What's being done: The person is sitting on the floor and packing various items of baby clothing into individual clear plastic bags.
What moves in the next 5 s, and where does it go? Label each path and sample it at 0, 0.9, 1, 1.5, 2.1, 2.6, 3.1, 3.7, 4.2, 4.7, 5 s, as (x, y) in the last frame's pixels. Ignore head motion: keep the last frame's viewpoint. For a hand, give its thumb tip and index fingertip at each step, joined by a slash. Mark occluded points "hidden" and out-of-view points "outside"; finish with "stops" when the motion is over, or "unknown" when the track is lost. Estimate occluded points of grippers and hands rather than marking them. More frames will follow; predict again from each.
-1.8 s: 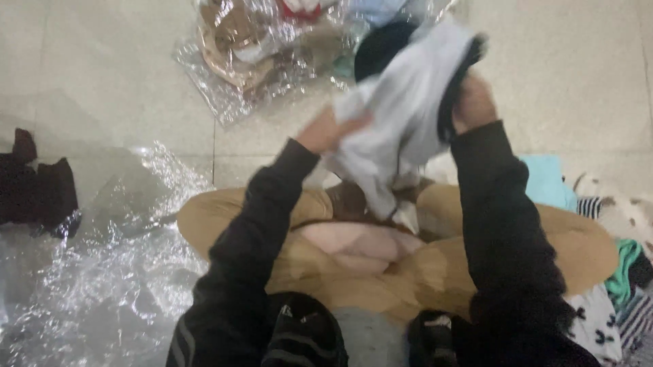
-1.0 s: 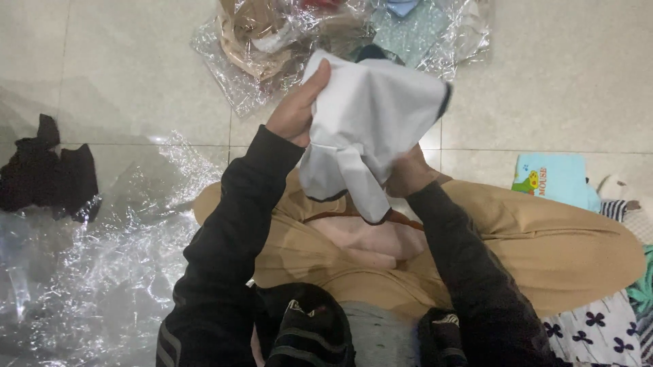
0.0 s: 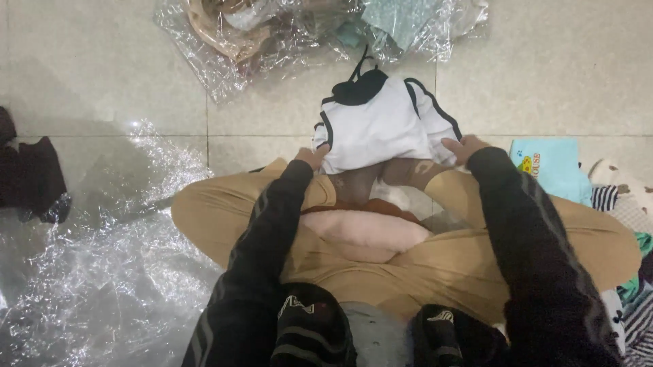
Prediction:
white baby garment with black trim: (383, 122) (387, 121) (392, 120) (364, 105) (366, 113) (390, 107) (396, 100) (397, 135) (389, 152) (380, 150) (377, 150)
clear plastic bag: hidden hidden hidden hidden hidden hidden hidden hidden hidden (158, 242) (133, 240)
left hand: (329, 146)/(311, 150) (333, 142)/(314, 138) (334, 133)/(312, 125) (337, 117)/(331, 122) (287, 98)/(302, 103) (351, 98)/(347, 95) (352, 101)/(353, 74) (382, 174)/(378, 141) (193, 182)/(167, 170) (182, 246)/(181, 250) (160, 251)/(155, 253)
right hand: (439, 140)/(459, 142) (433, 142)/(448, 141) (444, 132)/(451, 124) (348, 167)/(354, 113) (398, 91)/(399, 87) (427, 82)/(441, 89) (426, 125)/(424, 87) (388, 156)/(388, 127) (366, 163)/(359, 153) (348, 165)/(346, 162) (350, 163)/(344, 159)

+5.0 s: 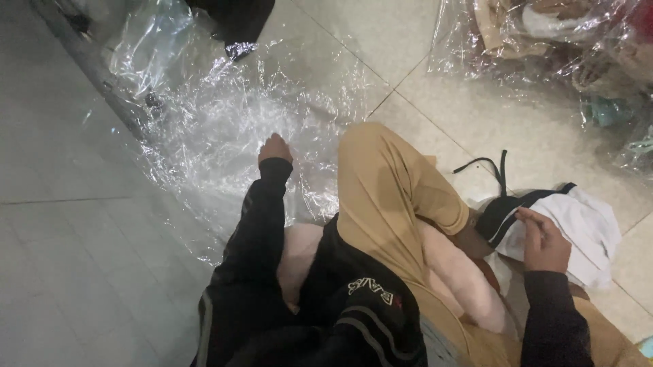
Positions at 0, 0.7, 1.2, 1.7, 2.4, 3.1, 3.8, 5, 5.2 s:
white baby garment with black trim: (556, 229) (573, 238) (573, 238) (573, 238) (578, 229) outside (595, 289) (590, 198) (608, 211)
clear plastic bag: (276, 122) (393, 77) (557, 134) (556, 163) (622, 166) (580, 177) (578, 190) (566, 205) (618, 226)
left hand: (285, 147)/(280, 146) (434, 144)/(424, 144) (564, 53)/(554, 50) (608, 231)/(595, 186) (603, 165)/(618, 159) (597, 204)/(617, 189) (630, 256)/(623, 252) (530, 216)/(516, 204) (538, 189)/(573, 164)
right hand: (529, 221)/(523, 213) (436, 167)/(457, 126) outside outside/(608, 211) (540, 266)/(586, 215) outside (581, 290)/(587, 265) (643, 243)/(648, 235) outside

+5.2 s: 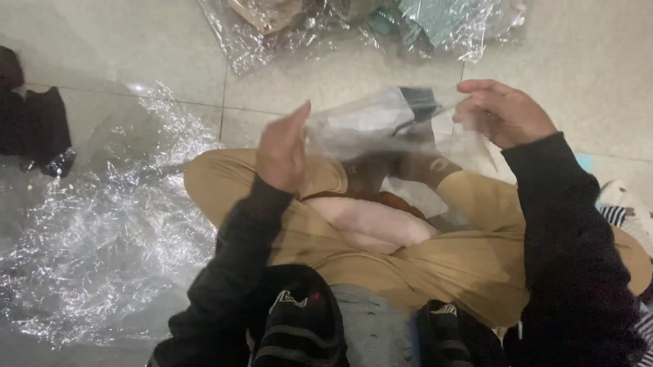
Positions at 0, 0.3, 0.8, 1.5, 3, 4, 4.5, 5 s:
white baby garment with black trim: (372, 120) (364, 131) (419, 96) (411, 116) (405, 142) (395, 156) outside outside
clear plastic bag: (383, 127) (375, 112) (417, 100) (414, 118) (409, 151) (399, 166) outside outside
left hand: (309, 139)/(309, 107) (295, 59)/(309, 52) (345, 113)/(313, 60) (337, 109)/(352, 105) (410, 160)/(408, 130) (361, 146)/(352, 143) outside (397, 147)/(406, 127)
right hand: (475, 96)/(462, 85) (454, 89)/(452, 87) (510, 113)/(514, 112) (486, 130)/(489, 132) (414, 131)/(421, 108) (433, 141)/(434, 134) outside (614, 123)/(617, 105)

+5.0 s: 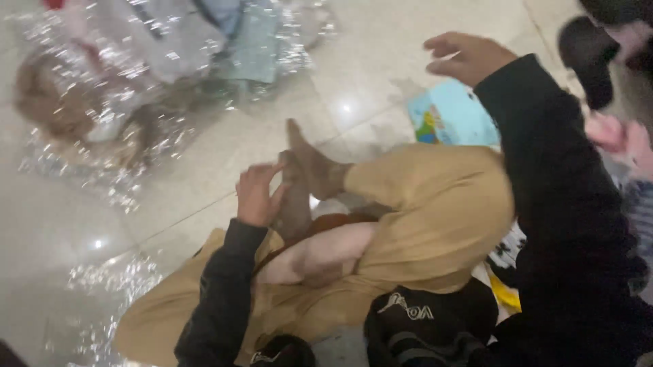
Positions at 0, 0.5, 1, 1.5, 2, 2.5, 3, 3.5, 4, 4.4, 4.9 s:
light blue cartoon baby shirt: (451, 115) (450, 119) (437, 113) (466, 25) (300, 162) (306, 134) (317, 140) (325, 143) (333, 145) stops
clear plastic bag: hidden hidden hidden hidden hidden hidden hidden (155, 345) outside (160, 323) (194, 214)
left hand: (289, 186)/(284, 165) (321, 207)/(320, 199) (316, 213)/(316, 205) (315, 195)/(324, 184) (259, 172)/(285, 159) (305, 167)/(301, 153) (231, 236)/(224, 230) (193, 315)/(191, 319) outside (129, 336)/(130, 332) (241, 210)/(186, 185)
right hand: (427, 69)/(425, 50) (428, 159)/(443, 131) (414, 129)/(433, 125) (493, 35)/(490, 42) (293, 159)/(291, 115) (341, 144)/(321, 136) (317, 179)/(303, 163) (297, 178)/(289, 173) (255, 199)/(246, 194) (158, 274)/(145, 247) (230, 200)/(219, 190)

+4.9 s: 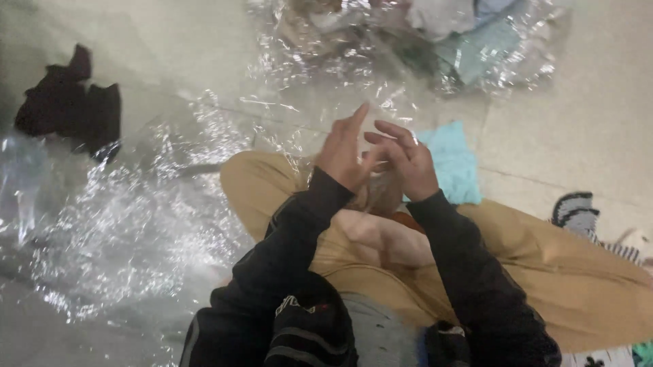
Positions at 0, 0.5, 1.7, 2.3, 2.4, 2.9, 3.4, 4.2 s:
light blue cartoon baby shirt: (446, 163) (446, 163) (469, 165) (424, 128) (424, 133) (424, 133) (414, 114) (463, 140)
clear plastic bag: (347, 127) (394, 131) (387, 105) (404, 117) (410, 132) (411, 140) (425, 97) (459, 147)
left hand: (387, 154)/(363, 100) (384, 134)/(389, 123) (432, 117)/(435, 99) (462, 167)/(469, 136) (440, 175)/(443, 144) (401, 196)/(411, 174) (361, 71)/(363, 57) (364, 129)/(383, 125)
right hand: (385, 139)/(378, 124) (439, 133)/(423, 131) (469, 168)/(478, 164) (428, 175)/(439, 160) (438, 191)/(446, 176) (473, 126)/(488, 103) (527, 124)/(515, 86) (560, 162)/(543, 169)

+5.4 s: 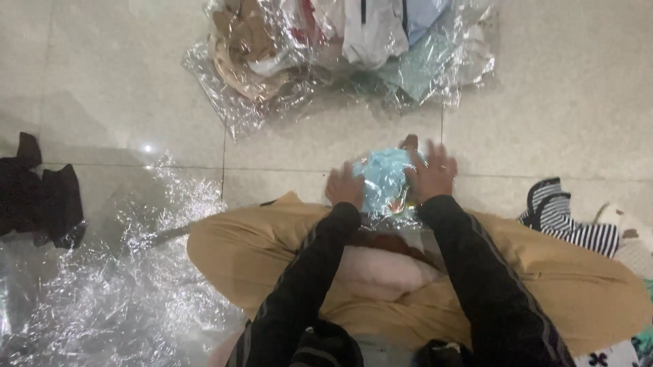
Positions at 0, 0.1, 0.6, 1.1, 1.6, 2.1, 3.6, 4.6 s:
light blue cartoon baby shirt: (388, 181) (390, 178) (380, 178) (283, 104) (289, 158) stops
clear plastic bag: (388, 192) (390, 187) (383, 186) (284, 110) (289, 159) stops
black and white striped baby garment: (561, 217) (561, 217) (561, 217) (561, 217) (561, 217) (571, 208) (428, 195) (376, 184)
left hand: (364, 175)/(348, 161) (361, 169)/(341, 163) (342, 171)/(339, 165) (231, 136)/(225, 124) (347, 196)/(347, 180) (415, 212)/(417, 203) (345, 185)/(386, 178) (350, 184)/(359, 193)
right hand: (404, 170)/(412, 148) (408, 162)/(439, 139) (420, 163)/(424, 156) (328, 102)/(324, 91) (417, 174)/(416, 159) (535, 211)/(559, 196) (454, 164)/(438, 157) (386, 183)/(390, 166)

